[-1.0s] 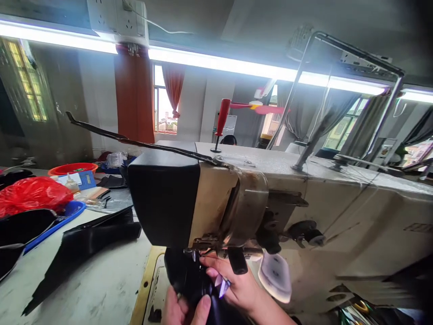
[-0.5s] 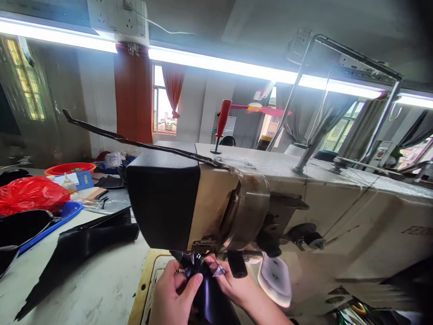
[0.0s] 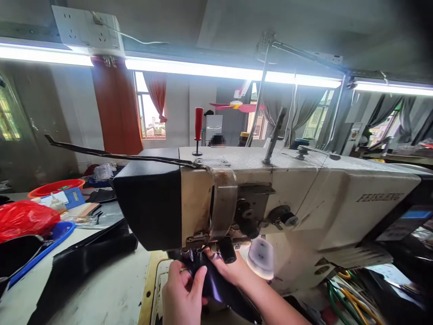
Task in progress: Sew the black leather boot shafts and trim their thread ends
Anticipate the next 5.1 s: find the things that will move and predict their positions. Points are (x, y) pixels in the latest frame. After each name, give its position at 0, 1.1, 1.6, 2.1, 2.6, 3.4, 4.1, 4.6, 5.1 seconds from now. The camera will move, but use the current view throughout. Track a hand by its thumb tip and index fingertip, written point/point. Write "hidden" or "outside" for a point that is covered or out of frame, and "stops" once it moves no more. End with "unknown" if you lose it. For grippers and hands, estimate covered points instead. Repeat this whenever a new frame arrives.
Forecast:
black leather boot upper: (215, 289) (193, 294) (205, 283) outside outside outside outside outside outside
light blue thread snips: hidden (212, 277) (225, 259) (238, 275) (256, 296) stops
green and yellow handled scissors: (352, 298) (352, 298) (352, 298) (352, 298) (352, 298) (352, 298) outside outside outside
left hand: (203, 262)/(190, 270) (191, 255)/(192, 252) unknown

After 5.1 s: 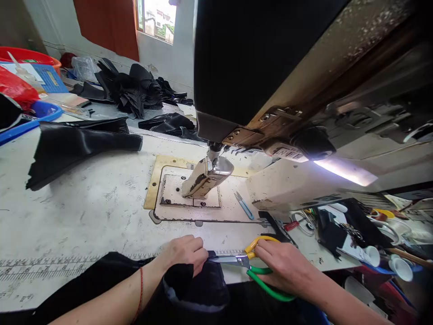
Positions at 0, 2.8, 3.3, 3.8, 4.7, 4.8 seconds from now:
black leather boot upper: (169, 289) outside (144, 190) (132, 227) (128, 224) (129, 224)
green and yellow handled scissors: (249, 261) hidden (174, 254) (199, 238) (211, 223) (208, 222)
left hand: (201, 254)/(201, 260) (168, 264)/(169, 255) (91, 240)/(97, 259) (154, 260)/(163, 259) (171, 236)/(173, 238) (169, 240)/(170, 242)

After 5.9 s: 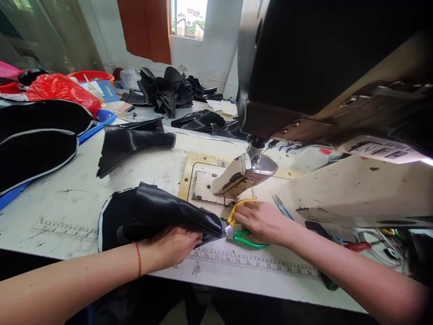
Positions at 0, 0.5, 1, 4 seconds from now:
black leather boot upper: (159, 214) (157, 211) (153, 207) (155, 227)
green and yellow handled scissors: (231, 231) (224, 233) (220, 232) hidden
left hand: (196, 239)/(197, 240) (199, 233)/(200, 241) (198, 231)/(194, 236) (167, 246)/(179, 245)
right hand: (241, 223)/(242, 226) (231, 227)/(234, 227) (228, 228)/(228, 227) unknown

